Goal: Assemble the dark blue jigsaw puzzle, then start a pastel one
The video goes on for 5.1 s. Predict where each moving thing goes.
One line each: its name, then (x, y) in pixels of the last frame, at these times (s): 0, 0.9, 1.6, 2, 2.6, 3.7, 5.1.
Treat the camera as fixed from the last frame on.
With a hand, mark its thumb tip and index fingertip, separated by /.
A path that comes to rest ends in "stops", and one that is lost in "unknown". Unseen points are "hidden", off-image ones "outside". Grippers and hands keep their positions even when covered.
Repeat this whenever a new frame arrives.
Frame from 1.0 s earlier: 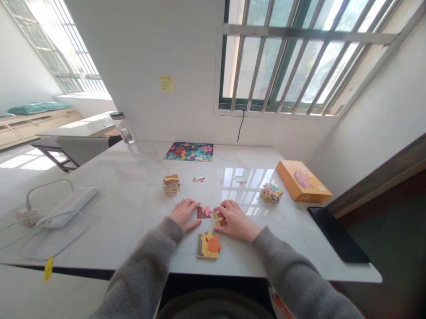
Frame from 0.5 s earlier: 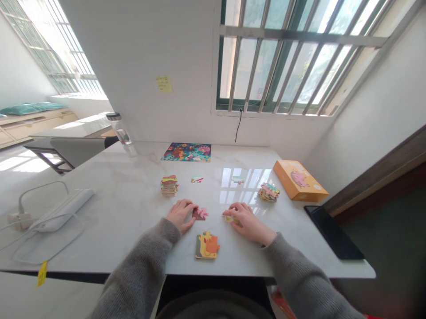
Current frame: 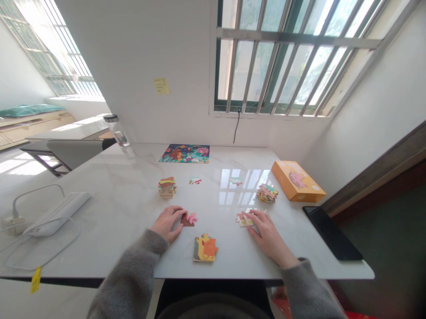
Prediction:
brown puzzle piece with yellow stripe: (166, 181) (166, 181) (166, 182) (166, 182) (197, 195) (205, 208) (207, 219)
left hand: (180, 223)/(186, 213) (180, 221)/(184, 209) (164, 189)/(165, 183) (163, 187)/(164, 184) (191, 201)/(195, 196) (198, 213)/(202, 204) (190, 222)/(191, 217)
right hand: (250, 225)/(243, 214) (244, 224)/(240, 216) (244, 225)/(240, 216) (244, 225)/(240, 216) (243, 225)/(240, 216) (209, 216)/(203, 208) (211, 227)/(204, 217)

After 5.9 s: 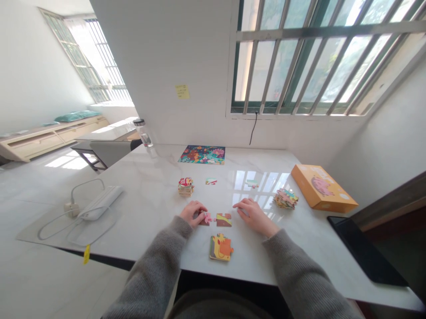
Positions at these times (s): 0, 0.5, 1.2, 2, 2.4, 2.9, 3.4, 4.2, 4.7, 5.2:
red and white lettered puzzle piece: (185, 182) (187, 182) (198, 188) (221, 200) (220, 200) (219, 199) (216, 198) (210, 185) stops
left hand: (203, 213)/(207, 213) (184, 190)/(185, 181) (198, 193)/(195, 186) (214, 203)/(218, 198) (216, 206)/(217, 199) (214, 206)/(215, 200) (210, 205)/(213, 196) (211, 204)/(213, 192) stops
right hand: (239, 209)/(233, 208) (239, 210)/(234, 208) (237, 205)/(231, 199) (226, 201)/(224, 193) (226, 201)/(225, 193) (225, 206)/(221, 196) (223, 206)/(218, 200) (215, 190)/(213, 187) (216, 184)/(209, 180) (214, 185)/(209, 183)

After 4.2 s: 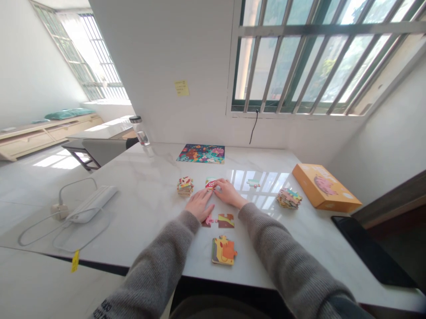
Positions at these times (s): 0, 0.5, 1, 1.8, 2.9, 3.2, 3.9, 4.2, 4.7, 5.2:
red and yellow patterned puzzle piece: (185, 182) (185, 182) (185, 182) (185, 182) (186, 182) (189, 179) (224, 207) (225, 208) (226, 210) (227, 207)
left hand: (212, 205)/(214, 192) (213, 203)/(213, 191) (213, 203)/(213, 192) (213, 203)/(213, 193) (183, 186)/(184, 182) (187, 185)/(185, 181) (220, 214)/(219, 209) (223, 215)/(221, 208) (222, 216)/(224, 210) (223, 214)/(224, 204)
right hand: (215, 190)/(213, 188) (217, 184)/(209, 179) (215, 185)/(209, 183) (214, 191)/(211, 183) (235, 210)/(228, 203) (235, 210)/(228, 203) (231, 203)/(224, 195) (229, 203)/(225, 194) (231, 202)/(226, 194) (233, 212)/(227, 202)

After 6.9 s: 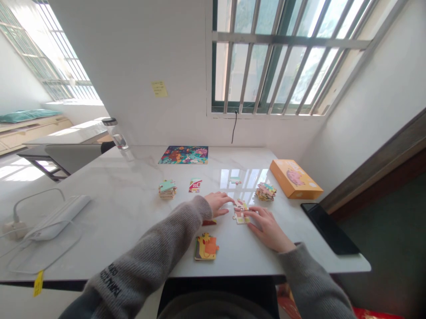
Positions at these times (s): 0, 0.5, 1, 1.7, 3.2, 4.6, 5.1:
red and yellow patterned puzzle piece: (241, 207) (240, 209) (239, 208) (239, 197) stops
mint green puzzle piece: (166, 185) (166, 185) (166, 185) (166, 185) (167, 185) (219, 202) (219, 204)
left hand: (228, 211)/(234, 203) (241, 211)/(245, 205) (239, 211)/(244, 206) (237, 200)/(238, 198) (162, 192)/(163, 188) (174, 190)/(175, 184) (169, 192)/(169, 188)
right hand: (250, 222)/(243, 214) (249, 222)/(244, 216) (249, 222)/(245, 217) (250, 221)/(245, 216) (241, 210)/(235, 204) (223, 199)/(220, 194) (224, 198)/(220, 191)

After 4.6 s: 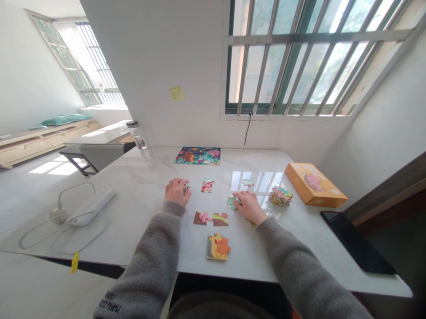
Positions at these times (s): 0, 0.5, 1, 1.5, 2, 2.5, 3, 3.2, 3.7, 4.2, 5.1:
red and orange puzzle piece: (184, 184) (184, 185) (211, 187) (226, 197) (221, 204) (227, 206) (224, 204) (227, 201) (229, 199) (221, 184) (216, 183)
left hand: (188, 188)/(189, 184) (184, 190)/(184, 187) (212, 196)/(208, 194) (221, 210)/(224, 201) (223, 211)/(221, 202) (222, 212)/(226, 204) (218, 207)/(219, 203) (214, 202)/(219, 192) (211, 194)/(213, 187) (211, 194)/(214, 187) (214, 194)/(215, 186)
right hand: (236, 200)/(233, 196) (237, 200)/(232, 193) (229, 197)/(226, 188) (229, 196)/(230, 187) (225, 202)/(225, 188) (230, 199)/(229, 199) (229, 207)/(226, 200) (230, 204)/(227, 198) (232, 201)/(229, 197) (223, 186)/(219, 183) (222, 184)/(216, 182)

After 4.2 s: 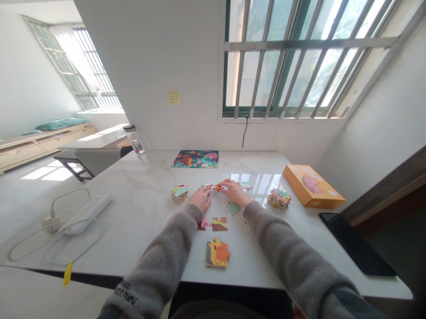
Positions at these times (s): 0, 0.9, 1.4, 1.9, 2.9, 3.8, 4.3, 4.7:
mint puzzle piece with red corner: (180, 191) (180, 191) (180, 191) (180, 191) (180, 191) (181, 190) (214, 200) (223, 206)
left hand: (209, 198)/(213, 191) (213, 199)/(213, 190) (213, 198)/(213, 188) (212, 198)/(212, 190) (217, 204)/(221, 202) (179, 196)/(178, 190) (209, 207)/(209, 201) (218, 215)/(219, 207)
right hand: (221, 189)/(217, 186) (221, 188)/(214, 186) (220, 189)/(212, 187) (227, 197)/(217, 194) (235, 213)/(233, 203) (235, 211)/(232, 203) (229, 203)/(225, 193) (228, 202)/(225, 197)

